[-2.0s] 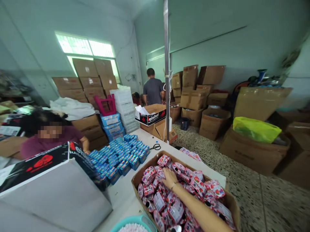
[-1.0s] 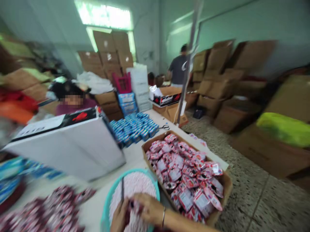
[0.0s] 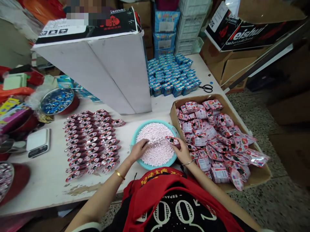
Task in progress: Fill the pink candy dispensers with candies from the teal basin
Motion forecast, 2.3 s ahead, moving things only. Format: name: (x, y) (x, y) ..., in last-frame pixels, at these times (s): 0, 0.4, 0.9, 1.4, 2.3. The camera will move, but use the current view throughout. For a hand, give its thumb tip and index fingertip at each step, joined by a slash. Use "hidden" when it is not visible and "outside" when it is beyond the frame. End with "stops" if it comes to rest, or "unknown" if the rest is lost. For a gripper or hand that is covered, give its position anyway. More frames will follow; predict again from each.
pink candy dispenser: (172, 140) (163, 143) (169, 141) (170, 148) (161, 147)
left hand: (149, 145)/(149, 142) (152, 145)/(150, 145) (145, 144)/(145, 144) (154, 144)/(154, 142) (153, 151)/(153, 144)
right hand: (171, 144)/(173, 138) (165, 147)/(162, 139) (169, 145)/(169, 138) (171, 151)/(171, 145) (160, 149)/(159, 143)

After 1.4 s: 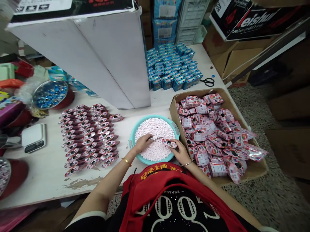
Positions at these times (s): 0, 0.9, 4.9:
pink candy dispenser: (170, 143) (161, 143) hidden
left hand: (153, 139)/(153, 137) (152, 147)/(152, 139) unknown
right hand: (170, 146)/(170, 140) (159, 144)/(158, 138) (195, 91)/(199, 88)

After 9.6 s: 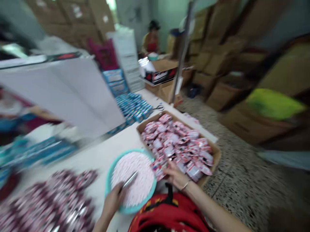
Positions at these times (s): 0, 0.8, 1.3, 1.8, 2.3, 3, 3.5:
narrow metal scoop: (129, 180) (134, 180) (128, 180) (124, 181) (130, 179) (125, 178) (110, 169)
pink candy dispenser: (160, 168) (151, 168) (140, 174) (143, 166) (145, 166) (139, 174) (106, 176)
left hand: (129, 176)/(128, 173) (131, 183)/(131, 180) (125, 184)/(125, 185) (120, 186)/(122, 185) (127, 184)/(127, 181) (118, 183)/(120, 185) (107, 179)/(106, 173)
right hand: (161, 172)/(160, 162) (149, 174)/(152, 166) (146, 176)/(140, 171) (144, 170)/(145, 165) (145, 169)/(147, 164) (141, 176)/(137, 172) (128, 176)/(126, 167)

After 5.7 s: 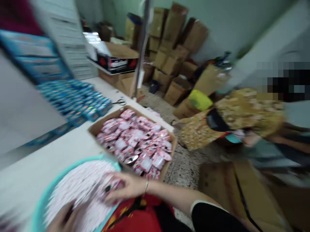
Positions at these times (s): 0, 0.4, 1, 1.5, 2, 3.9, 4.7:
narrow metal scoop: (81, 205) (79, 211) (78, 199) (90, 198) (79, 204) (88, 191) (80, 202)
pink candy dispenser: (108, 188) (111, 182) (110, 182) (121, 174) (109, 184) outside outside
left hand: (81, 205)/(81, 200) (69, 223)/(73, 214) (62, 217)/(64, 216) (92, 199)/(92, 194) (71, 214)/(74, 212) (87, 195)/(89, 190) (71, 214)/(73, 215)
right hand: (111, 202)/(107, 181) (107, 190)/(101, 170) (106, 188)/(101, 171) (113, 181)/(112, 162) (103, 190)/(95, 173) unknown

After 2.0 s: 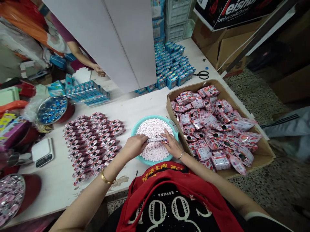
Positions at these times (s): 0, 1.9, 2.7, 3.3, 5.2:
narrow metal scoop: (152, 140) (152, 134) (152, 139) (149, 139) (113, 109)
pink candy dispenser: (162, 139) (116, 119) (116, 119) (116, 119) hidden
pink candy dispenser: hidden hidden (162, 138) (168, 134) (113, 113)
left hand: (148, 142)/(148, 142) (152, 136)/(153, 134) (148, 142)/(148, 143) (148, 141)/(149, 139) (114, 112)/(110, 111)

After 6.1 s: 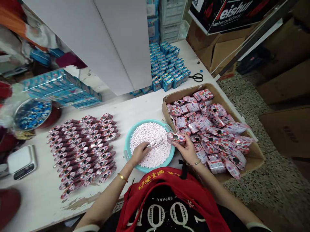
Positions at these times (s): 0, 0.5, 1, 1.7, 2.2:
narrow metal scoop: (153, 146) (148, 145) (138, 141) (145, 146) (148, 149)
pink candy dispenser: (176, 138) (159, 144) (162, 142) (161, 146) (157, 147)
left hand: (151, 147)/(151, 144) (143, 149)/(143, 148) (134, 144)/(135, 143) (141, 148)/(143, 144) (140, 151)/(142, 152)
right hand: (174, 142)/(177, 135) (160, 147)/(158, 141) (164, 145)/(163, 139) (162, 149)/(161, 143) (159, 149)/(157, 143)

